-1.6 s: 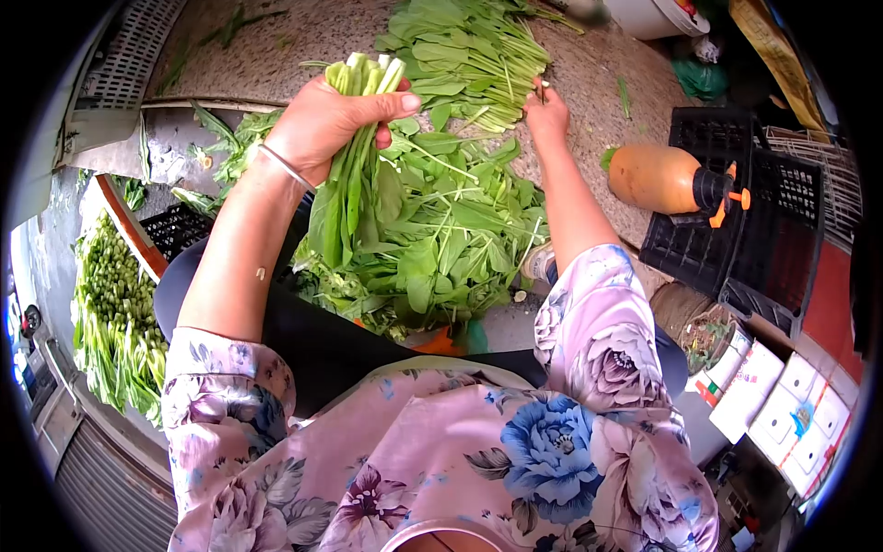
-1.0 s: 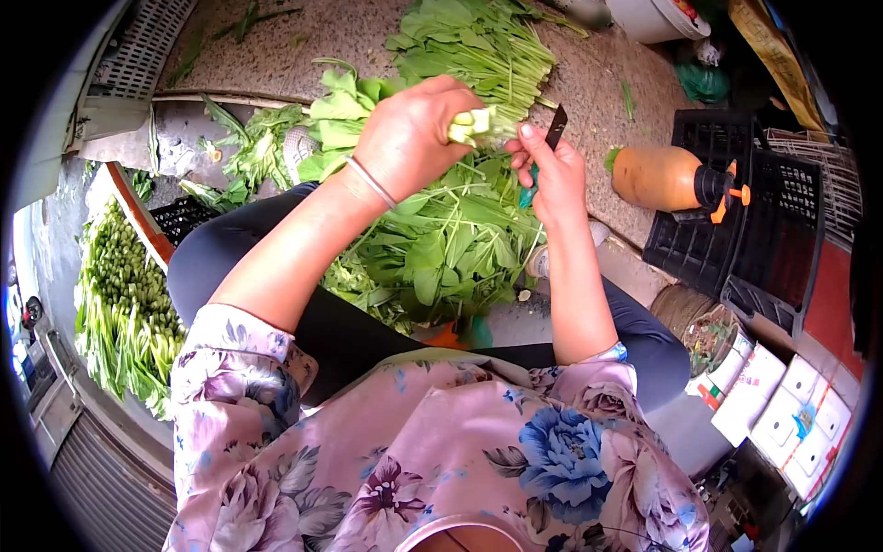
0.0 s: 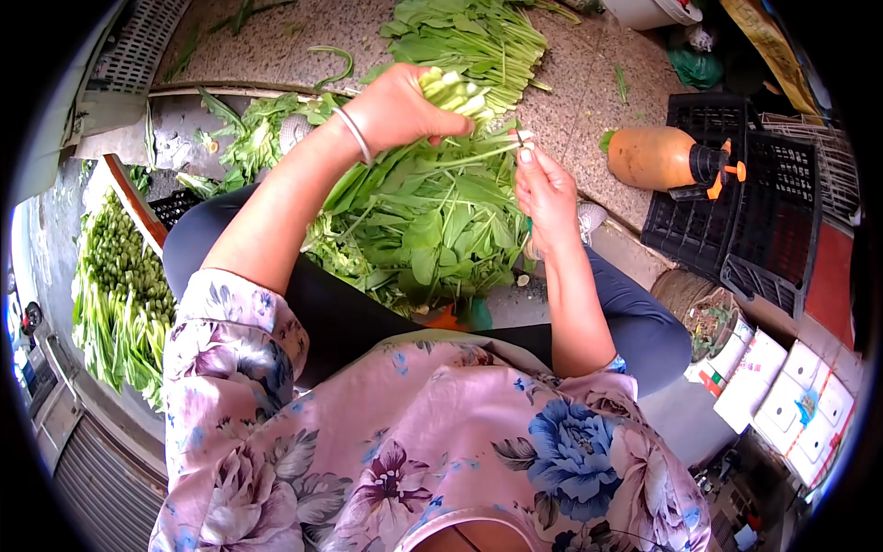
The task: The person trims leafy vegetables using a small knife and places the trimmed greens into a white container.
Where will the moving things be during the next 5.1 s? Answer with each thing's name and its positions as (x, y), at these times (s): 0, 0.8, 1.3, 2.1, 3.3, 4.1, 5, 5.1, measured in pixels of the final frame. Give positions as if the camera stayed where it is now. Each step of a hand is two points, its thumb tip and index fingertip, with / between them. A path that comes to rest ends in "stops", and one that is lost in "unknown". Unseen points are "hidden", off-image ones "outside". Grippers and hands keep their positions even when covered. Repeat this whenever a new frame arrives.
small knife with teal handle: (524, 172) (537, 172) (526, 159) (509, 183) (553, 98) (526, 151) (488, 175) (486, 188)
bunch of leafy greens: (400, 131) (382, 117) (390, 129) (382, 126) (365, 150) (396, 147) (386, 161) (385, 162)
yellowish green leaf: hidden (423, 155) (492, 125) (469, 160) hidden hidden hidden hidden
left hand: (469, 127)/(463, 114) (339, 21)/(363, 13) (392, 31)/(403, 43) (419, 62)/(417, 66) (424, 169)/(427, 142) (470, 147)/(463, 129) (459, 144)/(455, 127) (453, 148)/(451, 132)
right hand: (525, 151)/(511, 150) (511, 152)/(507, 139) (525, 122)/(511, 122) (492, 157)/(494, 165) (540, 76)/(543, 80) (501, 138)/(503, 126) (491, 144)/(476, 147) (491, 155)/(470, 152)

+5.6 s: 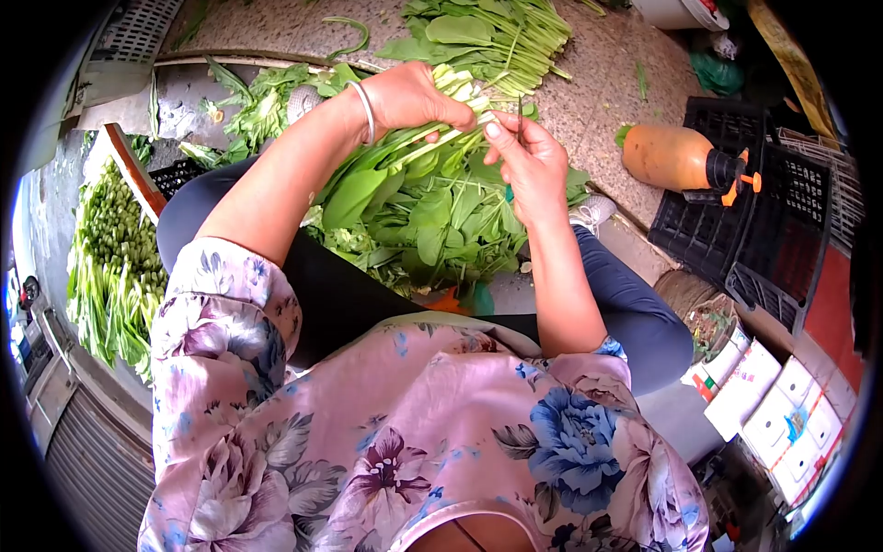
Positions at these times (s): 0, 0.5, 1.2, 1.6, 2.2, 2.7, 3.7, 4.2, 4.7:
small knife with teal handle: (516, 146) (546, 150) (544, 90) (556, 99) (539, 128) (520, 150) (528, 122) (559, 142) (546, 108)
bunch of leafy greens: (397, 144) (385, 150) (409, 131) (399, 125) (406, 99) (414, 120) (416, 133) (399, 146) (390, 117)
left hand: (471, 125)/(468, 117) (449, 176)/(450, 161) (464, 103)/(459, 85) (464, 131)/(456, 116) (484, 98)/(479, 77) (496, 111)/(489, 89) (494, 123)/(499, 102) (462, 157)/(462, 140) (461, 137)/(451, 118)
right hand: (492, 127)/(489, 116) (522, 142)/(522, 134) (550, 60)/(545, 70) (547, 73)/(547, 77) (513, 113)/(516, 102) (519, 112)/(501, 99) (499, 99)/(510, 101) (540, 143)/(551, 142) (538, 81)/(536, 86)

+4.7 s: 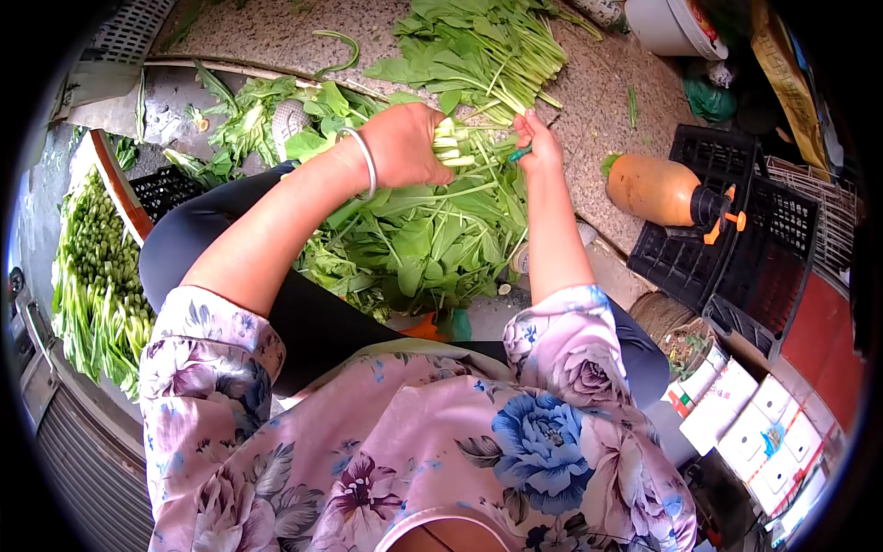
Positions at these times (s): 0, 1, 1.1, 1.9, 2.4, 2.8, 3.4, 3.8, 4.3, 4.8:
small knife with teal handle: (534, 138) (507, 211) (507, 210) (472, 144) (487, 192) (486, 198) (493, 204) (526, 193) (533, 108) (547, 118)
bunch of leafy greens: (375, 155) (399, 181) (397, 182) (358, 154) (381, 171) (385, 177) (396, 184) (375, 159) (381, 154) (384, 149)
left hand: (447, 180)/(438, 157) (466, 183)/(470, 165) (458, 173)/(460, 157) (419, 111)/(402, 98) (448, 156)/(449, 134) (449, 163)/(452, 140) (467, 185)/(472, 149) (441, 131)/(436, 118) (452, 137)/(447, 116) (446, 151)/(446, 131)
right hand: (528, 109)/(525, 115) (511, 181)/(491, 177) (510, 182)/(491, 170) (446, 140)/(459, 152) (484, 149)/(464, 147) (486, 168)/(464, 152) (496, 170)/(474, 156) (501, 186)/(513, 163) (519, 104)/(527, 95) (524, 113)/(533, 101)

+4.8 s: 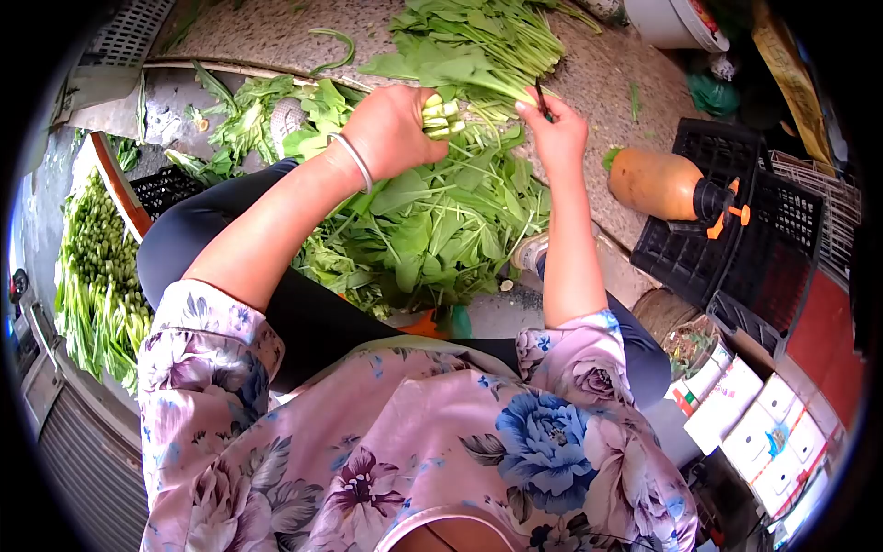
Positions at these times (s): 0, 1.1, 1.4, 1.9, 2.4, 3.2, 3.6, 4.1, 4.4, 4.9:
small knife with teal handle: (544, 110) (497, 154) (525, 108) (539, 141) (521, 174) (513, 191) (514, 173) (506, 171) (523, 173) (519, 168)
bunch of leafy greens: (375, 144) (399, 170) (398, 161) (407, 158) (401, 176) (401, 175) (404, 176) (403, 171) (404, 171) (390, 169)
leafy green stalk: (458, 73) (438, 194) (435, 187) hidden hidden hidden hidden hidden hidden hidden
leafy green stalk: hidden hidden (443, 74) (473, 89) (438, 196) hidden hidden hidden hidden hidden
left hand: (438, 145)/(437, 125) (461, 164)/(460, 137) (468, 149)/(463, 115) (458, 127)/(455, 111) (468, 164)/(475, 136) (468, 166)/(476, 136) (469, 163)/(471, 137) (471, 148)/(471, 128) (472, 141)/(468, 121) (460, 139)/(455, 126)
right hand: (519, 106)/(529, 94) (486, 136)/(482, 122) (512, 104)/(525, 93) (513, 124)/(522, 116) (494, 161)/(498, 140) (513, 164)/(488, 142) (488, 152)/(483, 136) (465, 159)/(472, 150) (490, 152)/(504, 151) (479, 160)/(500, 156)

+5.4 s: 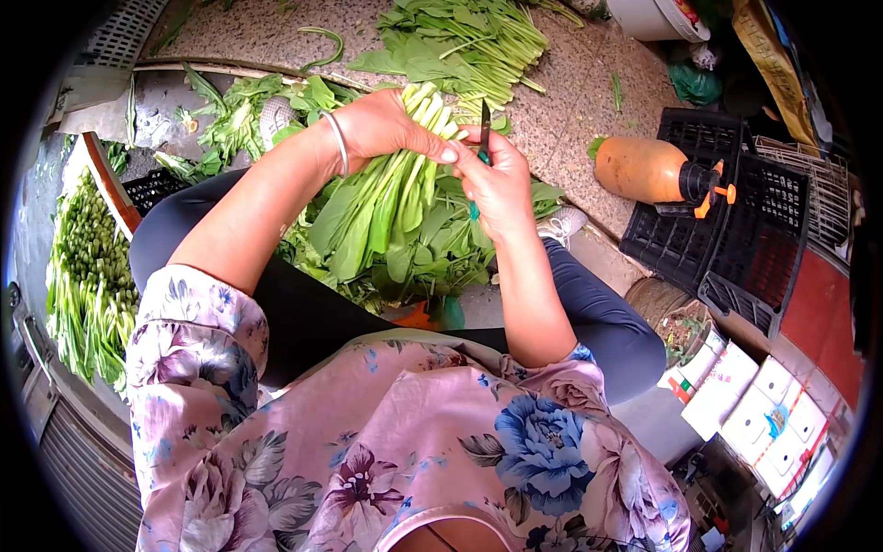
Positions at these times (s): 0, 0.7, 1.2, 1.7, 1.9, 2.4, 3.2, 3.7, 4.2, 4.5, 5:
small knife with teal handle: (481, 156) (519, 105) (539, 134) (511, 107) (515, 111) (503, 113) (509, 132) (505, 146) (502, 138) (491, 143) (487, 143)
bunch of leafy greens: (386, 172) (363, 138) (375, 137) (375, 129) (372, 131) (378, 137) (392, 128) (399, 142) (398, 151) (391, 156) (365, 125)
leafy green stalk: hidden hidden hidden hidden (426, 65) (438, 72) (438, 84) hidden hidden hidden hidden
left hand: (457, 153)/(458, 132) (427, 157)/(426, 135) (432, 151)/(435, 130) (447, 142)/(445, 120) (442, 142)/(444, 119) (446, 148)/(443, 128) (462, 131)/(464, 107) (464, 140)/(467, 119) (461, 149)/(462, 132) (450, 153)/(450, 136) (427, 113)/(419, 92)
right hand: (451, 142)/(455, 129) (499, 104)/(509, 96) (523, 109)/(522, 112) (499, 98)/(508, 87) (490, 107)/(499, 100) (480, 103)/(487, 101) (484, 114)/(479, 103) (508, 112)/(483, 99) (488, 114)/(477, 110) (468, 137)/(462, 128) (473, 146)/(485, 142)

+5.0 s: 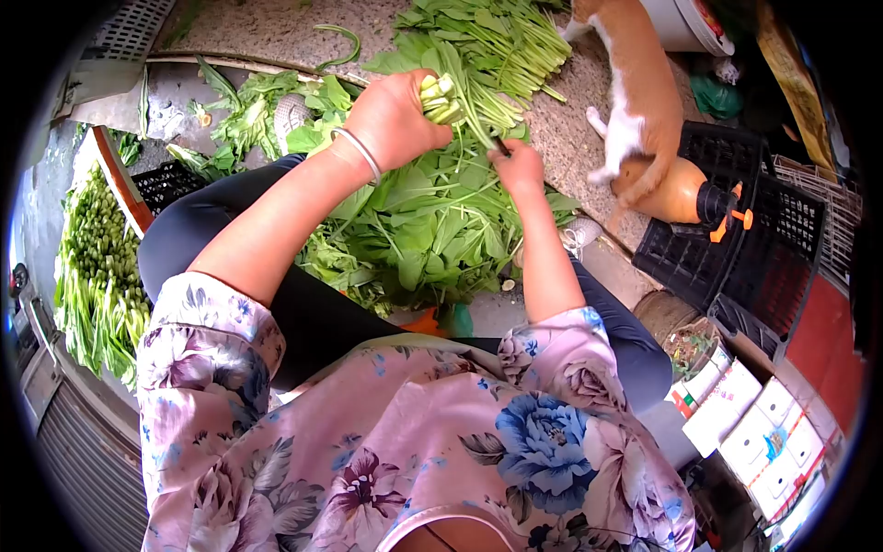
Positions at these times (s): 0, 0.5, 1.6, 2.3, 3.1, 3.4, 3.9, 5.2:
small knife with teal handle: (505, 152) (535, 165) (502, 167) (488, 163) (544, 142) (551, 154) (519, 168) (515, 161)
bunch of leafy greens: (379, 135) (408, 149) (404, 166) (396, 168) (382, 142) (402, 144) (407, 149) (398, 146)
leafy green stalk: hidden hidden hidden (450, 82) (458, 81) (441, 103) (464, 123) (471, 118)
left hand: (444, 125)/(437, 102) (466, 167)/(485, 147) (469, 180)/(480, 158) (455, 173)/(464, 152) (447, 163)/(447, 143) (460, 164)/(479, 144) (467, 163)/(471, 137) (459, 163)/(460, 139)
right hand: (490, 155)/(503, 150) (518, 144)/(511, 141) (498, 141)/(490, 145) (477, 153)/(469, 146) (515, 128)/(522, 121) (518, 142)/(518, 131) (535, 131)/(508, 122) (509, 119)/(510, 107)

